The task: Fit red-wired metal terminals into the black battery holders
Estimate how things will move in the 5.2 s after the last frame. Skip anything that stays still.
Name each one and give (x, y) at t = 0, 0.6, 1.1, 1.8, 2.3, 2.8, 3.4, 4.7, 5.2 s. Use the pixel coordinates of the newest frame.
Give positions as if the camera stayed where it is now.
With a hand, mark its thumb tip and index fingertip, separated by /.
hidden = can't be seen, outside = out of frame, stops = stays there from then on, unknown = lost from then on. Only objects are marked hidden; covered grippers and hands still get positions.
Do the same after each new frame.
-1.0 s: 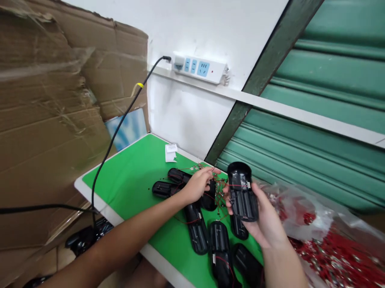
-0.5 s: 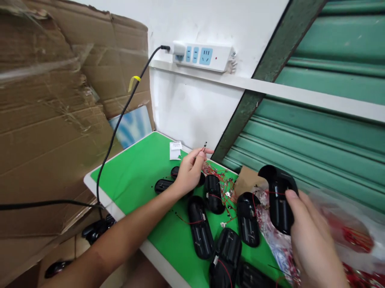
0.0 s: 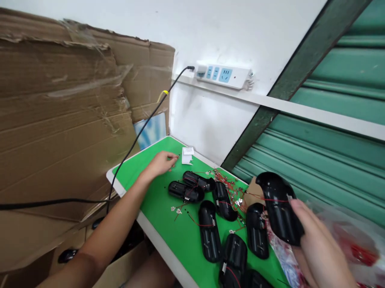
black battery holder: (280, 208) (309, 285) (275, 276) (235, 264) (250, 223) (252, 206) (249, 208) (249, 208) (246, 206)
black battery holder: (232, 261) (237, 277) (207, 223) (191, 198) (189, 191) stops
black battery holder: (209, 230) (209, 230) (191, 202) (175, 179) stops
black battery holder: (185, 192) (185, 192) (172, 186) (161, 177) (157, 176) stops
red wire with metal terminals: (173, 158) (170, 175) (170, 175) hidden hidden hidden hidden hidden hidden
left hand: (180, 159)/(180, 161) outside (211, 255)/(220, 227) (192, 214)/(198, 193) (190, 204)/(201, 176) (255, 191)/(261, 206) (245, 206)/(256, 196) (246, 210)/(258, 201) (244, 209)/(255, 202)
right hand: (287, 196)/(277, 191) (298, 279)/(307, 275) unknown

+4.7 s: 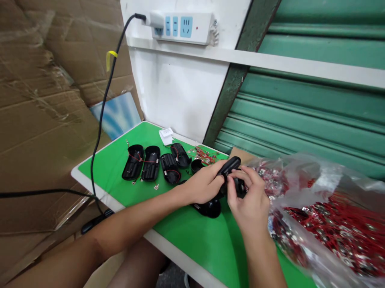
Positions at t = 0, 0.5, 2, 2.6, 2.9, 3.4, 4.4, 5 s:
black battery holder: (227, 172) (225, 171) (232, 174) (231, 173) (230, 173) (231, 173) (227, 180) (231, 175)
left hand: (224, 175)/(236, 165) (223, 174)/(234, 166) (228, 177)/(230, 176) (229, 179)/(231, 173) (227, 177)/(229, 174) (226, 179)/(231, 174) (222, 179)/(238, 171) (226, 179)/(234, 171)
right hand: (229, 178)/(241, 165) (227, 177)/(237, 172) (230, 176)/(242, 157) (227, 177)/(241, 157) stops

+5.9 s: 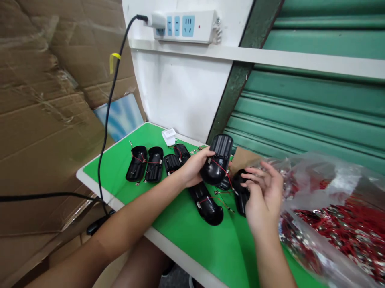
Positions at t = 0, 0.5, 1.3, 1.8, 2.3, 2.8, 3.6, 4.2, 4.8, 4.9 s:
black battery holder: (218, 159) (203, 143) (198, 141) (214, 160) (217, 163) (224, 173) (226, 173) (226, 173) (226, 168) (228, 169)
red wire with metal terminals: hidden hidden (217, 161) (240, 172) (252, 173) (257, 174) (241, 177) (234, 176) (232, 176) (236, 178)
left hand: (216, 153)/(228, 152) (203, 141)/(206, 136) (192, 134)/(203, 134) (222, 152)/(218, 158) (222, 156)/(226, 164) (226, 162)/(238, 172) (223, 165)/(235, 161) (223, 165)/(232, 162) (227, 172)/(231, 163) (230, 173)/(232, 163)
right hand: (247, 179)/(255, 163) (240, 176)/(236, 174) (217, 162)/(217, 165) (242, 171)/(242, 175) (252, 173)/(254, 174) (250, 169)/(247, 170) (233, 176)/(231, 176) (234, 176)/(231, 175) (231, 178)/(227, 172) (235, 176)/(238, 165)

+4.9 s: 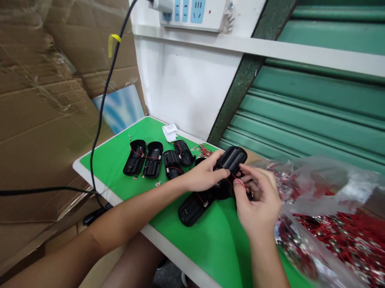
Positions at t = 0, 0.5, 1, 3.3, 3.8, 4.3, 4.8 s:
black battery holder: (196, 206) (196, 206) (196, 206) (196, 206) (196, 201) (213, 218) (256, 197)
left hand: (231, 173)/(233, 163) (236, 177)/(237, 152) (235, 176)/(237, 149) unknown
right hand: (236, 176)/(240, 165) (236, 177)/(249, 155) (233, 176)/(248, 155) (245, 174)/(251, 163) (213, 187)/(218, 188) (217, 185)/(214, 187) (260, 188)/(256, 179)

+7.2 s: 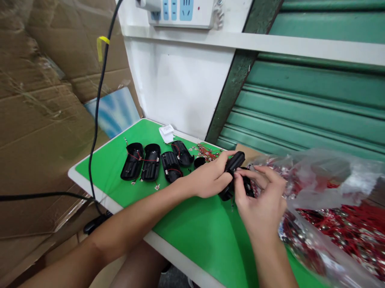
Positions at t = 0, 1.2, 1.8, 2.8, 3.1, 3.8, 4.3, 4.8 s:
black battery holder: (232, 173) (234, 168) (242, 174) (243, 171) (244, 170) (231, 165) (211, 144) (213, 149)
left hand: (233, 174)/(236, 153) (233, 178)/(236, 154) (240, 174)/(248, 151) (237, 175)/(246, 153) (236, 174)/(246, 153) (230, 160)/(236, 148) (213, 142)/(211, 129) (215, 143)/(219, 136)
right hand: (236, 174)/(252, 165) (233, 176)/(241, 171) (239, 174)/(257, 157) (236, 174)/(255, 157) (235, 174)/(255, 158) (245, 170)/(265, 157) (228, 195)/(221, 193) (223, 189)/(220, 194)

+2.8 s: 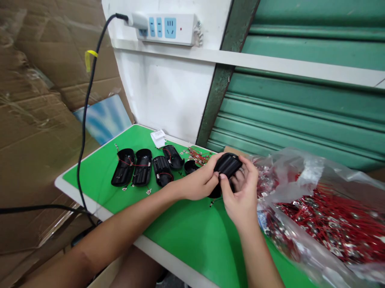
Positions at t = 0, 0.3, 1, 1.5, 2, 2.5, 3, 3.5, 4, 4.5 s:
black battery holder: (226, 170) (226, 170) (216, 166) (199, 147) (201, 152) (214, 169) (215, 172) (215, 171) (216, 172) (220, 174)
red wire with metal terminals: hidden hidden hidden (211, 192) (210, 190) (224, 173) (221, 174) (221, 174) (220, 175) (227, 185)
left hand: (221, 175)/(229, 154) (221, 174)/(229, 154) (215, 161)/(222, 150) (200, 145)/(199, 133) (202, 146)/(206, 140) (214, 159)/(220, 152) (216, 162)/(226, 157) (216, 162)/(227, 157) (217, 163)/(226, 161) (221, 172)/(227, 164)
right hand: (221, 174)/(237, 157) (220, 174)/(237, 158) (229, 170)/(245, 157) (217, 194)/(210, 193) (210, 189)/(208, 194) (226, 174)/(224, 176) (224, 175)/(223, 178) (223, 174)/(223, 179) (221, 176)/(219, 177) (230, 172)/(240, 153)

